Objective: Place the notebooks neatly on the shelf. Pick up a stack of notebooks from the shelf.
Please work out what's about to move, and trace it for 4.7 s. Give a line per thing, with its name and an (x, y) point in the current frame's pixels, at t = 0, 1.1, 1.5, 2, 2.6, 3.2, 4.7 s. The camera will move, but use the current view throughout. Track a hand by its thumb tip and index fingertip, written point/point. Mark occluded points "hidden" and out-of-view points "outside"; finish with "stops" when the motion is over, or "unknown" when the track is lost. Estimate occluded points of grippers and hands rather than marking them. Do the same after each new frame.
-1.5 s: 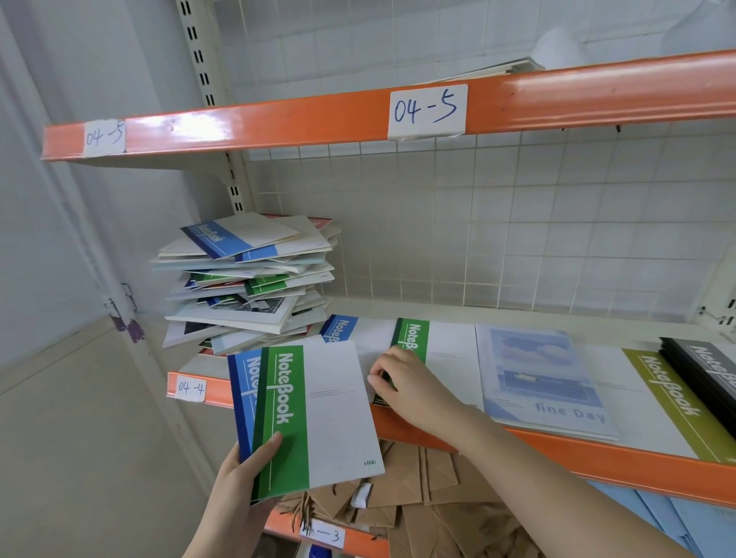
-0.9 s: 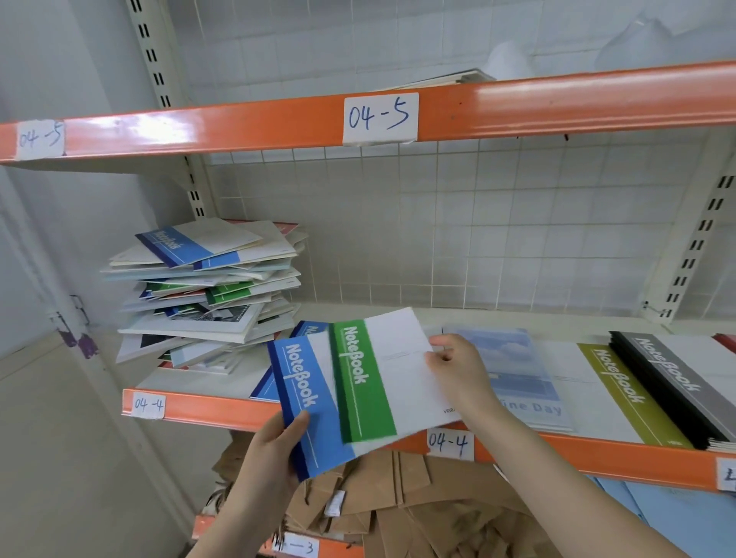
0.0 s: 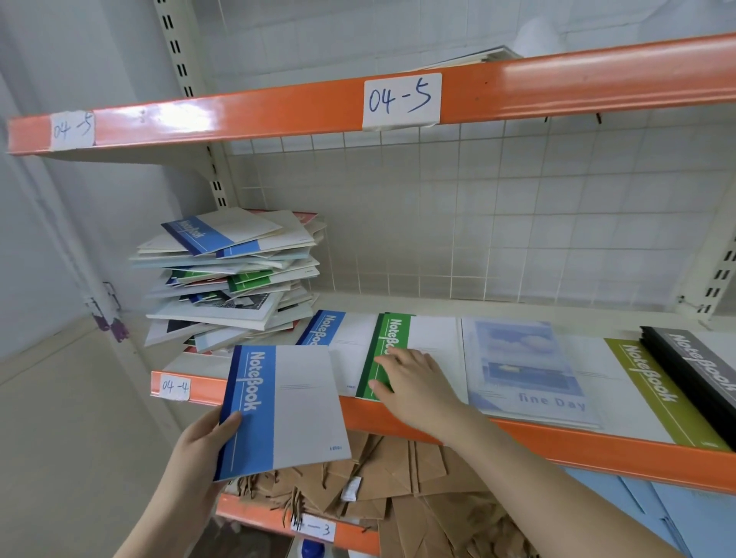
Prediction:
blue and white notebook: (284, 408) (279, 423) (290, 409) (356, 352) (326, 345) (338, 346) (329, 348)
left hand: (246, 413)/(250, 405) (241, 426)/(241, 421) (250, 416)/(255, 411) (306, 371)/(300, 341) (353, 390)/(338, 410) (310, 359)/(295, 347) (311, 345)/(302, 361)
right hand: (372, 377)/(375, 352) (348, 382)/(353, 380) (346, 372)/(355, 379) (387, 329)/(385, 328) (390, 359)/(384, 347) (385, 346)/(378, 337) (308, 316)/(310, 311)

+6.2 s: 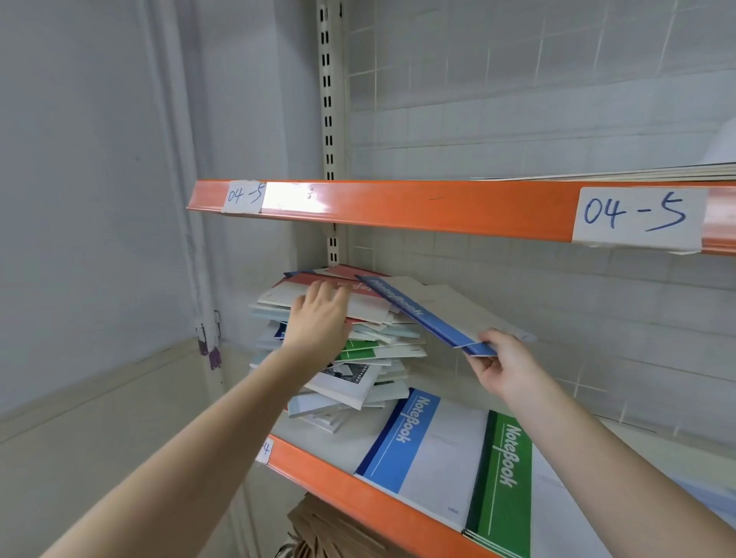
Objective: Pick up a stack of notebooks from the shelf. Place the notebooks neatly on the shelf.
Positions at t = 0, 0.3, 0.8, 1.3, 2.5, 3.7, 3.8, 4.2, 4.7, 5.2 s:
blue and white notebook: (435, 313) (432, 306) (479, 376) (668, 511) outside hidden hidden hidden hidden hidden
blue and white notebook: (474, 322) (452, 321) (529, 372) outside outside hidden hidden hidden hidden hidden
red and white notebook: (333, 299) (346, 306) (419, 433) outside outside hidden hidden outside outside hidden
left hand: (353, 314)/(346, 280) (334, 314)/(351, 298) (510, 433)/(496, 451) (559, 498)/(559, 499) outside outside outside outside outside unknown
right hand: (472, 334)/(477, 335) (475, 337)/(476, 342) (543, 409)/(543, 398) outside outside unknown

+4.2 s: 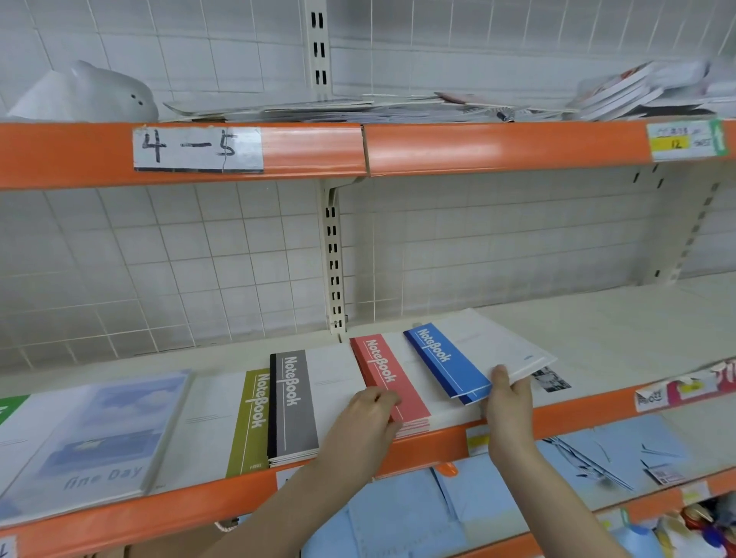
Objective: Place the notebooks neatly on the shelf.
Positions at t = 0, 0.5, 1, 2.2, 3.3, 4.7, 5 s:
blue and white notebook: (474, 354) (468, 354) (393, 343) outside outside outside outside
blue and white notebook: (492, 364) (488, 363) (415, 351) outside outside hidden hidden
red and white notebook: (406, 377) (402, 380) (399, 420) hidden hidden hidden hidden
left hand: (400, 409)/(402, 385) (400, 414)/(398, 393) (364, 369)/(367, 368) outside outside outside outside
right hand: (502, 363)/(499, 355) (501, 362)/(497, 356) (425, 354)/(423, 337) outside/(1, 420) outside outside outside

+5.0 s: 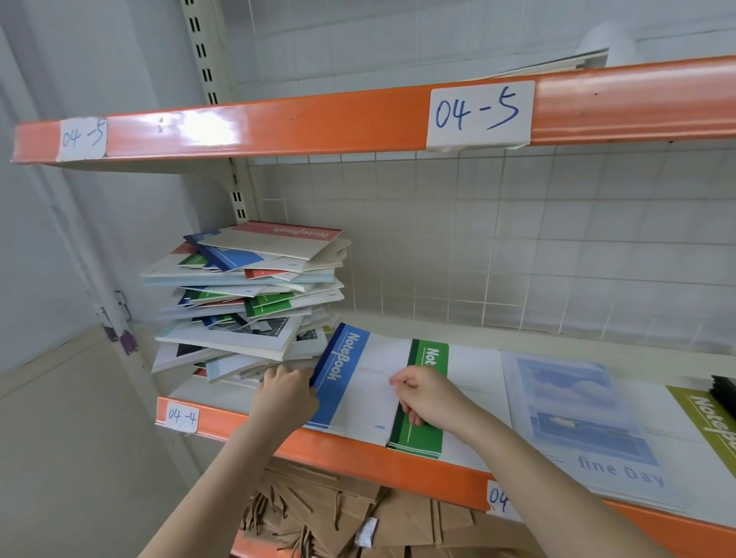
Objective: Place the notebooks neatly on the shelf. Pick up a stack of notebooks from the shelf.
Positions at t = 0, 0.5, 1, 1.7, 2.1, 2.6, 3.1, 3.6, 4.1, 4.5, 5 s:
red and white notebook: (273, 239) (273, 239) (273, 239) (273, 239) (273, 239) (273, 239) (273, 239) (273, 239) (277, 240) (282, 240) (306, 261)
blue and white notebook: (239, 258) (239, 258) (239, 258) (239, 258) (239, 258) (239, 258) (239, 258) (239, 258) (239, 258) (265, 262) (260, 272)
left hand: (306, 386)/(306, 374) (330, 372)/(319, 361) (331, 381)/(315, 334) (339, 364)/(326, 340) (339, 367)/(317, 366) (314, 386)/(315, 380) (336, 424)/(315, 375) (295, 352)/(295, 346) (277, 282)/(259, 235) (270, 280)/(270, 255) (313, 295)/(309, 293)
right hand: (398, 380)/(385, 380) (388, 379)/(380, 387) (358, 399)/(362, 387) (361, 397)/(366, 391) (370, 389)/(363, 384) (362, 388)/(360, 380) (359, 388)/(359, 383) (361, 315)/(350, 317) (324, 254)/(321, 249) (320, 248)/(323, 245) (354, 250)/(362, 264)

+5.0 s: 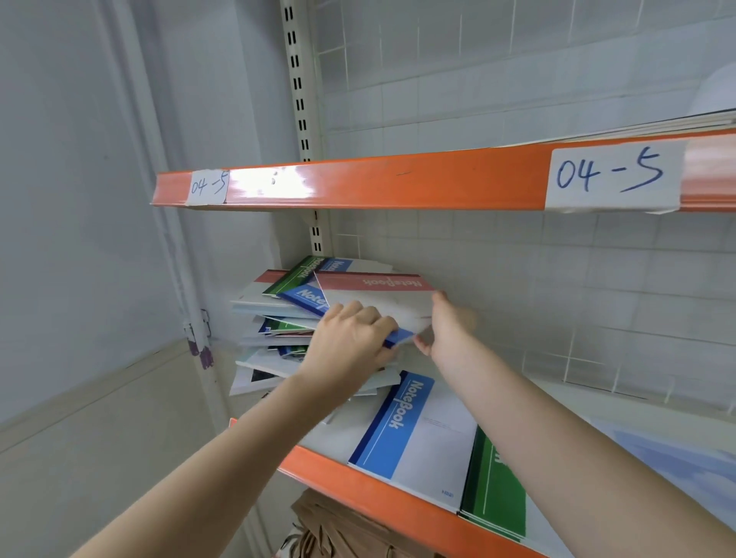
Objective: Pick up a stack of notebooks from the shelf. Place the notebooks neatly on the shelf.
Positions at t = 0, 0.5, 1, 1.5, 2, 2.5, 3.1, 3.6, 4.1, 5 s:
red and white notebook: (377, 298) (440, 314) (472, 303) (494, 355) (605, 414) (634, 418) (612, 417) (591, 410) (594, 403) (555, 394)
blue and white notebook: (339, 311) (415, 337) (452, 313) (471, 387) (568, 460) (593, 455) (574, 452) (557, 446) (552, 437) (519, 441)
blue and white notebook: (351, 266) (351, 266) (367, 294) (474, 473) (479, 464) (439, 461) (438, 451) (444, 451) (436, 454) (408, 485)
left hand: (388, 336)/(382, 334) (366, 318)/(367, 321) (337, 329)/(345, 312) (475, 432)/(457, 410) (389, 436)/(393, 433) (363, 445)/(367, 452) (369, 445)/(361, 434) (413, 415)/(400, 395) (400, 417)/(390, 397) (412, 396)/(408, 410)
right hand: (429, 292)/(435, 306) (453, 337)/(452, 334) (491, 336)/(496, 344) (521, 381)/(513, 388) (644, 442)/(632, 428) (669, 439)/(661, 433) (649, 428)/(643, 432) (634, 424)/(629, 427) (631, 418)/(624, 416) (599, 409)/(587, 409)

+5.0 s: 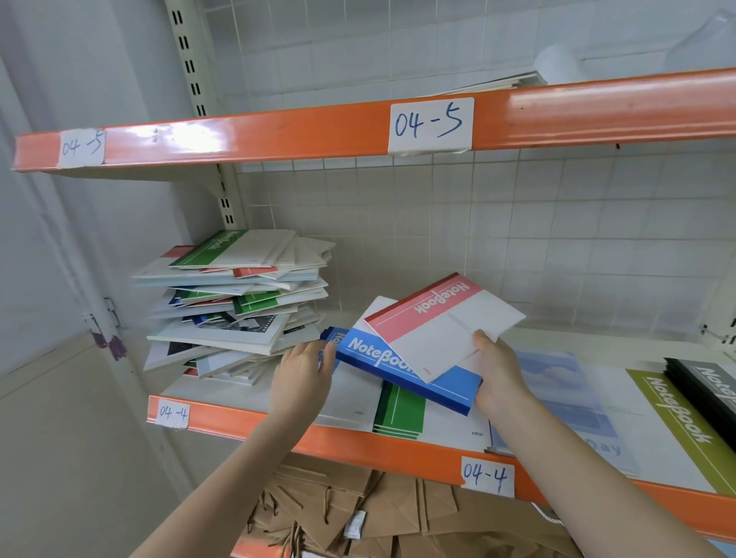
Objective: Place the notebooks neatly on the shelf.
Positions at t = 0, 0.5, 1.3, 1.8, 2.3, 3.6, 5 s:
red and white notebook: (444, 324) (459, 329) (481, 353) (479, 363) (487, 365) outside outside
blue and white notebook: (408, 359) (357, 359) (369, 368) (345, 381) (359, 384) hidden (499, 390)
left hand: (326, 343)/(326, 357) (285, 311)/(279, 301) (369, 395)/(364, 372) (315, 413)/(317, 391) (369, 400)/(346, 399) outside outside
right hand: (474, 330)/(467, 332) (501, 327)/(486, 329) (530, 337)/(514, 346) (528, 341)/(511, 347) (540, 343)/(522, 352) outside outside

